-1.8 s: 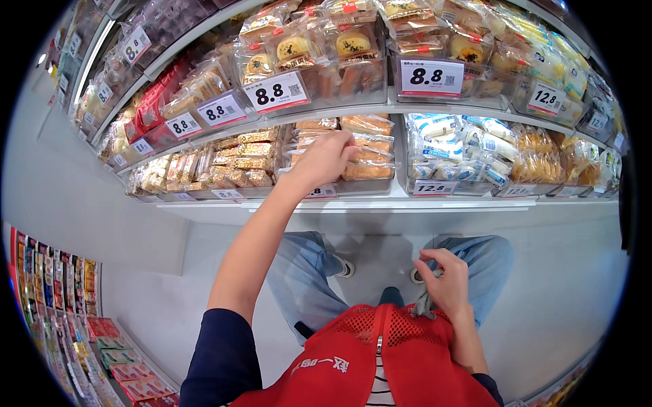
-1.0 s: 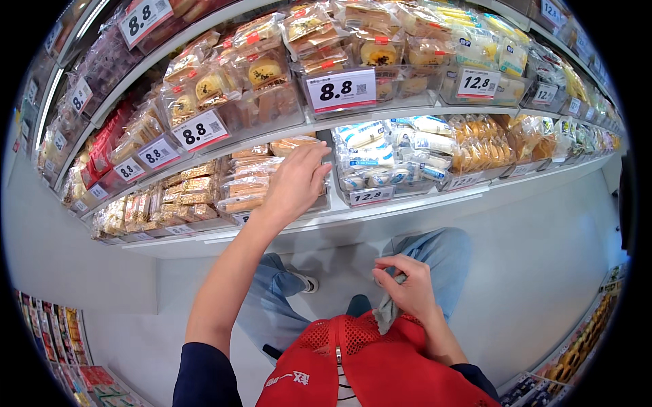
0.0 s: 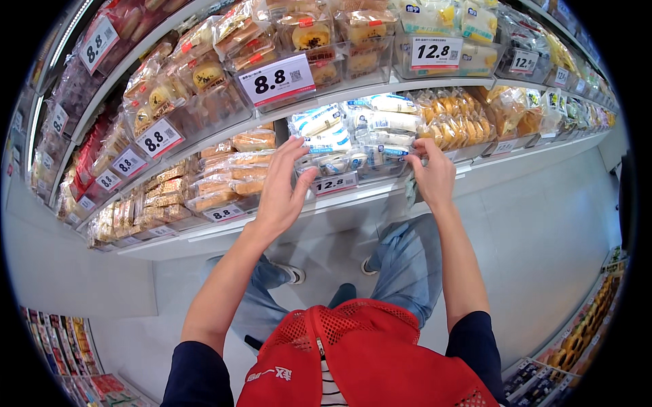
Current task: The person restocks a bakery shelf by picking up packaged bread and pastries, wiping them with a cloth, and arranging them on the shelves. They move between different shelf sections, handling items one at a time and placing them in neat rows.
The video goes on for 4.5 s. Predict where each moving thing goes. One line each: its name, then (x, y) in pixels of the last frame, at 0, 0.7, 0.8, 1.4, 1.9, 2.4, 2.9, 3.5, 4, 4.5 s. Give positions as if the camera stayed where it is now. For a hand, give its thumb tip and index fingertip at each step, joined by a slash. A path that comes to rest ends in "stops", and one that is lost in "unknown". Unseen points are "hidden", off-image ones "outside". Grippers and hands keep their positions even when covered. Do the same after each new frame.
grey-green cloth: (410, 191) (407, 190) (406, 191) (400, 199) (393, 192) (394, 196) (395, 202) (399, 231) (334, 285) (297, 282)
left hand: (314, 171)/(308, 149) (378, 147)/(379, 117) (387, 143)/(388, 113) (409, 125)/(418, 115) (391, 123)/(405, 116) (385, 129)/(395, 118) (399, 144)/(390, 105) (409, 205)/(406, 144) (323, 281)/(329, 258) (268, 281)/(270, 264)
right hand: (410, 156)/(418, 144) (405, 157)/(414, 144) (405, 157)/(414, 144) (401, 160)/(411, 147) (401, 154)/(409, 143) (401, 162)/(409, 151) (401, 165)/(412, 153) (418, 188)/(426, 178) (332, 259)/(328, 243) (322, 276)/(309, 260)

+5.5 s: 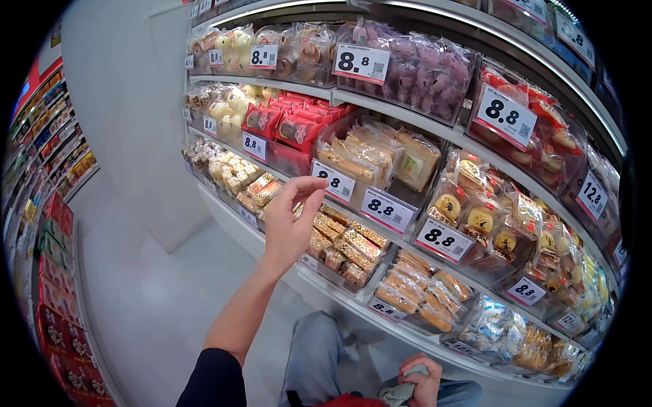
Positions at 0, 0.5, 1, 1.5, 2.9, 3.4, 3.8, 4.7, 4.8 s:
grey-green cloth: (401, 389) (395, 394) outside outside outside outside outside (418, 390) (417, 389)
white storage drawer: (418, 346) (418, 346) (410, 333) (402, 352) (388, 382) stops
green-label sliced bread pack: hidden hidden hidden hidden (352, 327) (346, 337) (366, 393) (359, 383) (361, 382)
left hand: (318, 187)/(320, 177) (350, 317)/(351, 313) (359, 300)/(359, 305) (344, 317)/(345, 321) (344, 322)/(336, 315) (332, 339)/(335, 328) outside/(363, 395) (344, 366)/(353, 368) (346, 364)/(354, 366)
right hand: (402, 377)/(404, 363) (401, 369)/(400, 378) (426, 391)/(422, 400) (428, 393)/(420, 398) (425, 396)/(417, 402) (391, 406)/(389, 406) outside/(371, 401) (429, 367)/(430, 367) (434, 365)/(435, 367)

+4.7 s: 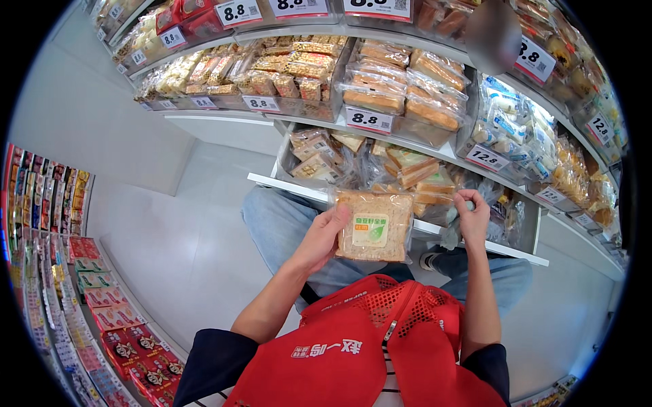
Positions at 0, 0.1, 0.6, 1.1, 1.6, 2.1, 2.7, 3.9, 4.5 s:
grey-green cloth: (452, 229) (451, 228) (482, 213) (491, 223) (517, 223) (486, 241) (494, 239) stops
green-label sliced bread pack: (373, 226) (375, 223) (378, 214) (361, 211) (359, 209) (382, 211) (414, 249) (448, 257) (450, 225)
green-label sliced bread pack: hidden hidden hidden hidden hidden hidden hidden (391, 169) (403, 214)
left hand: (343, 204)/(361, 209) (344, 200)/(362, 206) (344, 192)/(363, 198) (324, 190)/(345, 193) (323, 188)/(344, 191) (346, 188)/(366, 192) (367, 216)/(377, 227) (391, 163)/(385, 156) (378, 190)/(383, 187)
right hand: (455, 195)/(457, 197) (461, 192)/(464, 197) (490, 203)/(494, 210) (511, 206)/(504, 214) (541, 225)/(532, 222) (475, 256)/(482, 242) (423, 252)/(422, 236) (459, 259)/(459, 249) (457, 212)/(446, 205)

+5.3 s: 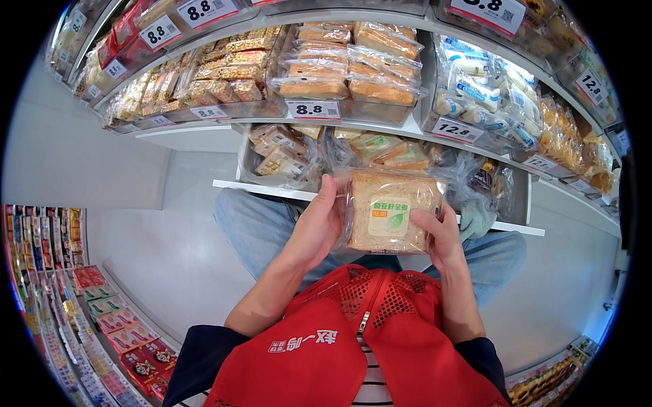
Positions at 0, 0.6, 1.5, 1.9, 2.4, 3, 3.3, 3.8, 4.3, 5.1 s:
green-label sliced bread pack: (401, 215) (399, 219) (391, 230) (390, 241) (399, 190) (396, 226) (395, 240) (389, 213) (384, 198) (394, 215)
green-label sliced bread pack: (389, 212) (397, 209) (389, 207) (384, 210) (383, 218) (392, 260) (385, 251) (380, 219) (370, 190) (349, 209)
left hand: (325, 175)/(360, 177) (352, 200)/(348, 196) (358, 202)/(347, 186) (351, 194)/(343, 185) (370, 237)/(365, 190) (368, 241)/(369, 214) (362, 237)/(376, 236) (325, 192)/(314, 162) (367, 183)/(337, 139) (359, 181)/(348, 166)
right hand: (413, 215)/(413, 192) (423, 208)/(417, 194) (417, 201)/(409, 195) (412, 201)/(395, 201) (404, 240)/(411, 197) (417, 229)/(425, 179) (437, 212)/(407, 200) (432, 208)/(417, 181) (416, 232)/(399, 201) (421, 220)/(420, 204)

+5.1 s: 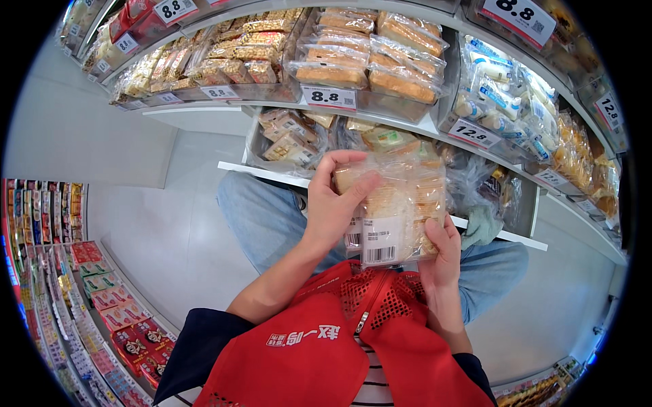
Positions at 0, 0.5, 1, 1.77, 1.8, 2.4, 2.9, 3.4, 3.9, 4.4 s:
grey-green cloth: (481, 226) (481, 226) (481, 226) (485, 212) (487, 213) (587, 137) (560, 136) (551, 119) (385, 40) (393, 46)
green-label sliced bread pack: (402, 214) (455, 200) (433, 209) (359, 211) (359, 212) (350, 210) (337, 216) (316, 218) (309, 244) (292, 249)
green-label sliced bread pack: (359, 203) (379, 201) (374, 205) (356, 206) (356, 208) (347, 204) (333, 210) (312, 213) (305, 240) (289, 245)
left hand: (372, 175)/(361, 158) (346, 156)/(358, 156) (357, 159)/(365, 157) (348, 197)/(330, 171) (347, 198)/(330, 172) (337, 200)/(320, 172) (326, 205)/(309, 178) (303, 206)/(285, 185) (291, 235)/(276, 209) (276, 238)/(261, 215)
right hand: (430, 222)/(430, 205) (478, 214)/(468, 195) (461, 216)/(454, 194) (477, 220)/(484, 206) (482, 219)/(487, 205) (590, 166)/(597, 150) (572, 134)/(574, 122) (562, 131)/(567, 108) (412, 47)/(408, 28) (372, 178)/(375, 171)

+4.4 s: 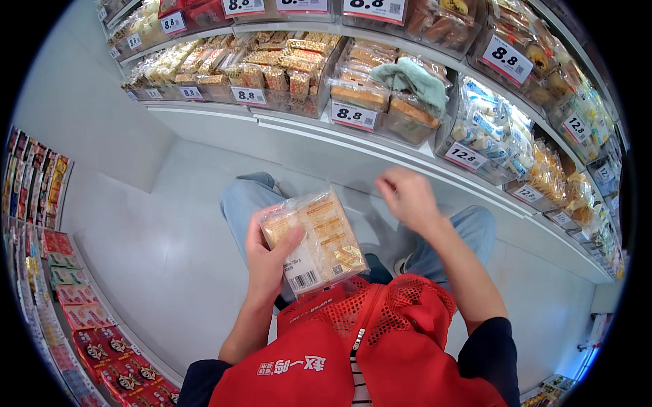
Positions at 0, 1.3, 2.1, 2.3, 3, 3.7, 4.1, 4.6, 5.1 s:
green-label sliced bread pack: (314, 242) (295, 165) (318, 130) (322, 136) (320, 130) (317, 139) (316, 139) (318, 142) (326, 143)
green-label sliced bread pack: (311, 238) (297, 156) (321, 121) (324, 127) (321, 121) (320, 132) (319, 131) (321, 134) (329, 135)
yellow-label sliced bread pack: hidden (281, 5) outside outside outside outside outside outside outside
left hand: (301, 229)/(285, 208) (268, 124)/(266, 105) outside outside outside outside outside outside outside
right hand: (382, 190)/(384, 185) (305, 199)/(311, 193) (320, 135)/(330, 120) (326, 139)/(336, 125) (326, 128)/(334, 121) (324, 139)/(332, 130) (322, 138)/(330, 129) (323, 144)/(331, 134) (330, 146)/(337, 136)

